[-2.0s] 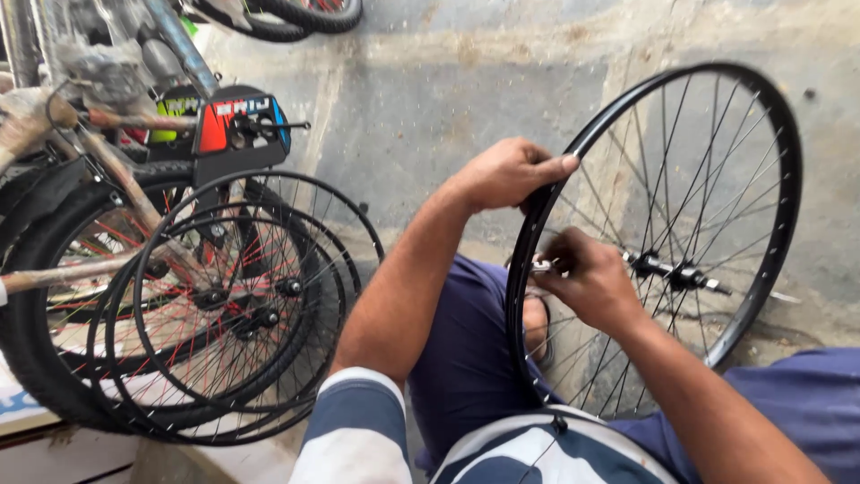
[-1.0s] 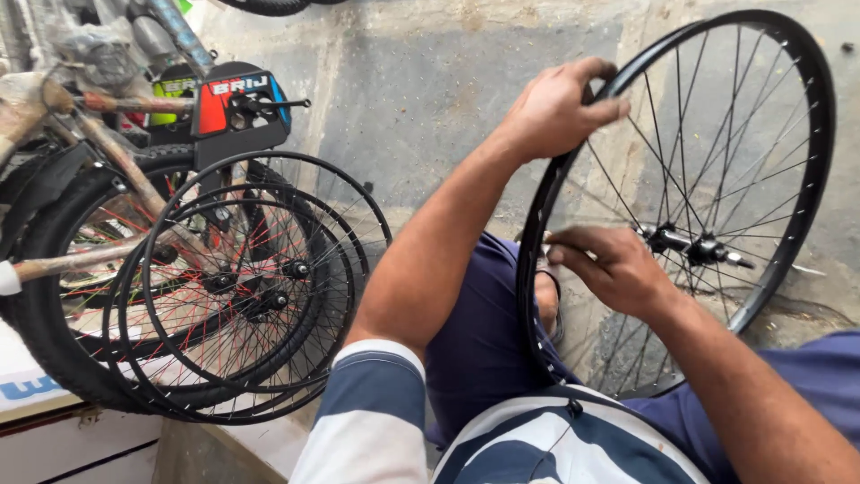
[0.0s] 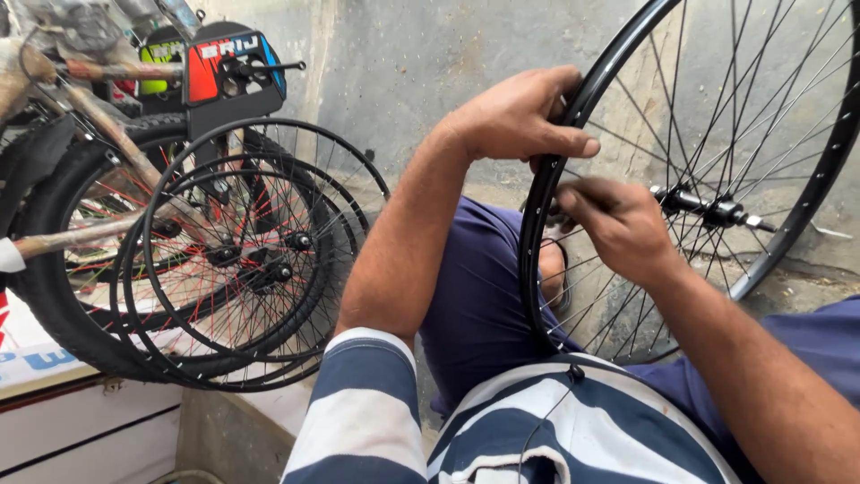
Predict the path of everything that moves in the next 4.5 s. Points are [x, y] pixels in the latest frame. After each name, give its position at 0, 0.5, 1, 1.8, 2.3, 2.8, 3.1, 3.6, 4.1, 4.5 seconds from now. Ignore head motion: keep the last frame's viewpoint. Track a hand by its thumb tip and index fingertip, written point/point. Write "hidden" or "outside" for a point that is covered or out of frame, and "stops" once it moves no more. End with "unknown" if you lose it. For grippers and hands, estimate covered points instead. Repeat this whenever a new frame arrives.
small round metal spoke wrench: [560, 211] [559, 208] [559, 204] [564, 208] [562, 207] [567, 243] [566, 207] [562, 203] [562, 211] [562, 212]
left hand: [597, 148]/[570, 113] [607, 85]/[574, 117] [603, 64]/[575, 111] [607, 62]/[576, 114] [610, 59]/[592, 96] [604, 107]/[596, 50] [607, 103]/[582, 110] [604, 54]/[580, 105] [612, 64]/[582, 109] [612, 66]/[578, 115]
right hand: [569, 204]/[558, 202] [549, 225]/[550, 206] [562, 218]/[563, 179] [555, 219]/[553, 190] [542, 224]/[537, 191] [579, 251]/[573, 232] [570, 223]/[570, 201] [557, 221]/[562, 184] [545, 231]/[551, 211] [549, 232]/[559, 210]

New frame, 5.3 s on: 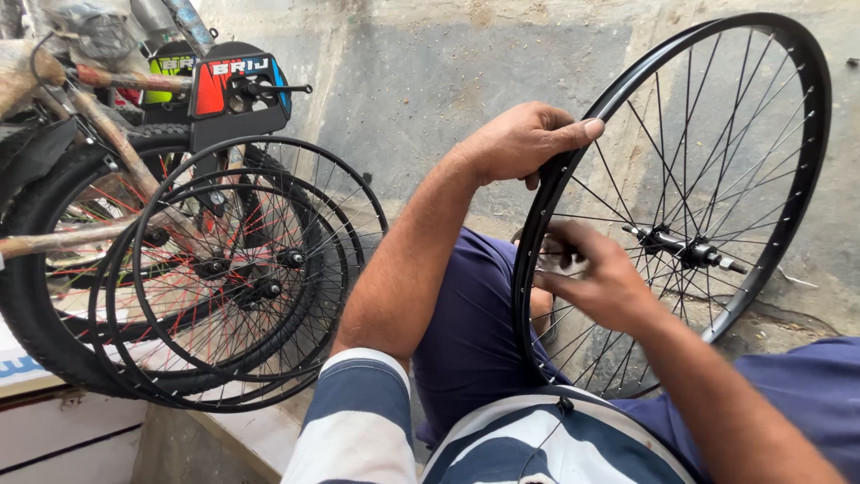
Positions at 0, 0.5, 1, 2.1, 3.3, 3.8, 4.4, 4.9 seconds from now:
black spoked bicycle wheel without tire: [676, 246] [678, 246] [674, 247] [666, 239] [666, 233] [662, 236] stops
small round metal spoke wrench: [560, 258] [546, 252] [534, 288] [530, 264] [532, 253] [535, 263] [532, 260] [557, 261]
left hand: [599, 125]/[570, 161] [603, 115]/[575, 148] [608, 141]/[591, 100] [576, 135]/[549, 161] [570, 103]/[563, 136] [572, 110]/[552, 146] [584, 79]/[574, 115] [565, 146]/[550, 123]
right hand: [544, 267]/[546, 237] [547, 265]/[546, 246] [528, 287]/[524, 264] [534, 264]/[524, 257] [529, 272]/[527, 245] [535, 286]/[538, 232] [523, 278]/[520, 244] [562, 287]/[561, 263]

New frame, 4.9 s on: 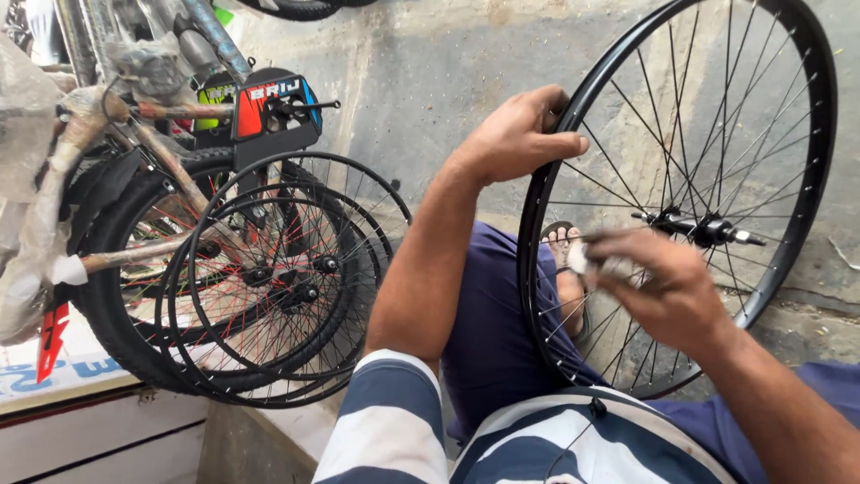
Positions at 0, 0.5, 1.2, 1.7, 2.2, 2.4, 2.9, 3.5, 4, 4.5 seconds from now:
black spoked bicycle wheel without tire: [691, 227] [694, 227] [694, 226] [694, 222] [694, 224] [695, 227] [692, 226] [697, 228] [705, 224] [792, 193]
small round metal spoke wrench: [579, 257] [557, 245] [563, 239] [563, 235] [564, 242] [559, 242] [555, 240] [567, 231] [569, 224] [754, 257]
left hand: [582, 139]/[568, 118] [591, 145]/[577, 124] [605, 136]/[586, 129] [589, 96]/[590, 111] [592, 99]/[595, 116] [594, 101]/[595, 119] [639, 63]/[613, 46] [579, 154]/[560, 114] [580, 85]/[579, 123] [821, 96]/[837, 92]
right hand: [585, 283]/[583, 259] [564, 249]/[554, 243] [551, 269]/[545, 242] [560, 251]/[570, 221] [559, 262]/[554, 226] [560, 267]/[561, 247] [553, 258]/[554, 223] [564, 254]/[570, 231] [554, 236]/[567, 205] [710, 264]/[724, 230]

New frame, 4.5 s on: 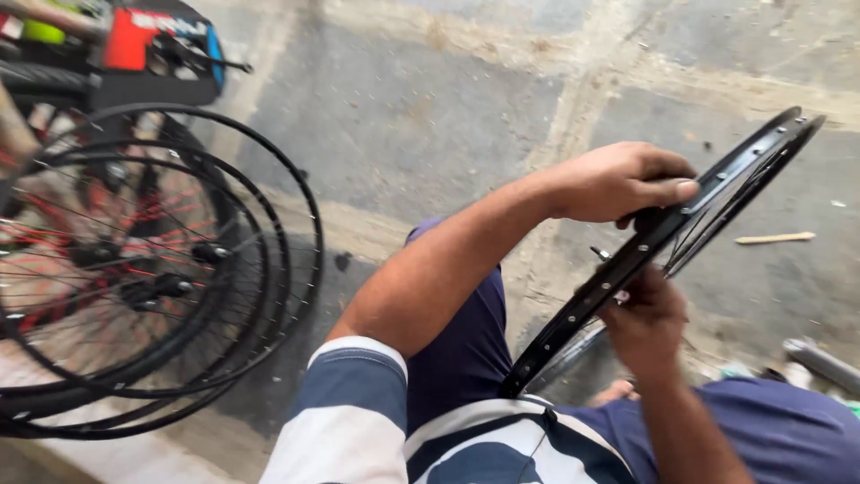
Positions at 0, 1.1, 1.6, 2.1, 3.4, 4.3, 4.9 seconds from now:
black spoked bicycle wheel without tire: [661, 253] [800, 359] [772, 333] [729, 315] [725, 305] [715, 288] [725, 300]
small round metal spoke wrench: [621, 296] [689, 368] [728, 353] [771, 337] hidden hidden hidden
left hand: [693, 190]/[691, 189] [654, 438]/[674, 378] [626, 409]/[636, 347] [679, 362]/[698, 306] [611, 380]/[662, 315] [659, 375]/[628, 252] [669, 388]/[638, 262]
right hand: [591, 298]/[604, 273] [736, 398]/[731, 377] [759, 338]/[754, 323] [778, 361]/[792, 344] [802, 297]/[813, 282] [730, 286]/[702, 281] [754, 305]/[732, 309]

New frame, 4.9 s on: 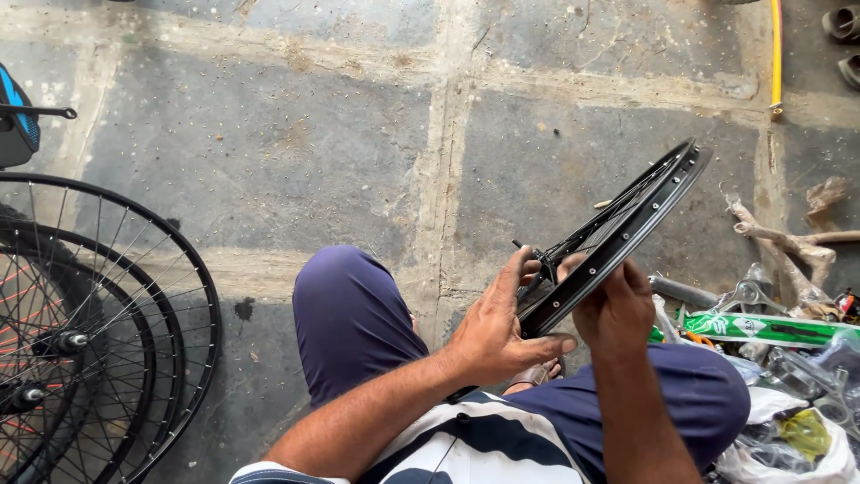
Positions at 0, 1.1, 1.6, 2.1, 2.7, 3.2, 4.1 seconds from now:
left hand: [569, 348]/[522, 246] [570, 350]/[526, 250] [571, 345]/[529, 249] [524, 359]/[547, 296] [557, 345]/[571, 268] [538, 337]/[539, 239] [555, 351]/[543, 249]
right hand: [612, 261]/[598, 268] [577, 297]/[598, 285] [571, 276]/[615, 268] [585, 244]/[580, 232] [640, 215]/[631, 208] [600, 263]/[596, 252] [577, 283]/[587, 259]

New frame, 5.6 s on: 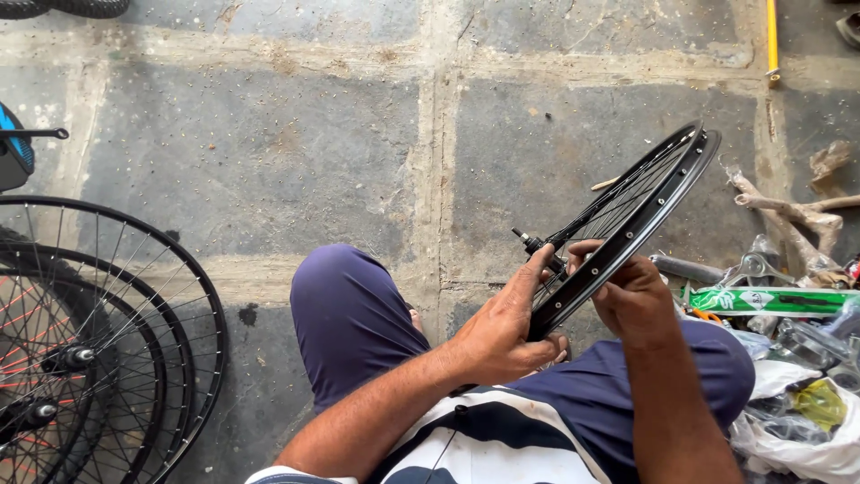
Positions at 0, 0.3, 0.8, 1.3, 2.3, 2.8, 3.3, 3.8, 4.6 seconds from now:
black spoked bicycle wheel without tire: [605, 247] [599, 246] [581, 235] [590, 234] [572, 230] [578, 238] [584, 234] [596, 239] [590, 233]
left hand: [561, 346]/[542, 244] [516, 355]/[540, 286] [547, 307]/[548, 213] [564, 312]/[532, 214] [531, 311]/[547, 229] [554, 341]/[512, 231] [561, 341]/[516, 231] [571, 350]/[528, 238] [555, 316]/[561, 226]
right hand: [599, 282]/[580, 247] [591, 237]/[579, 233] [578, 268]/[589, 251] [562, 255]/[574, 236] [573, 274]/[591, 257] [579, 276]/[583, 259] [554, 260]/[561, 242] [559, 257]/[566, 246] [613, 258]/[621, 241]

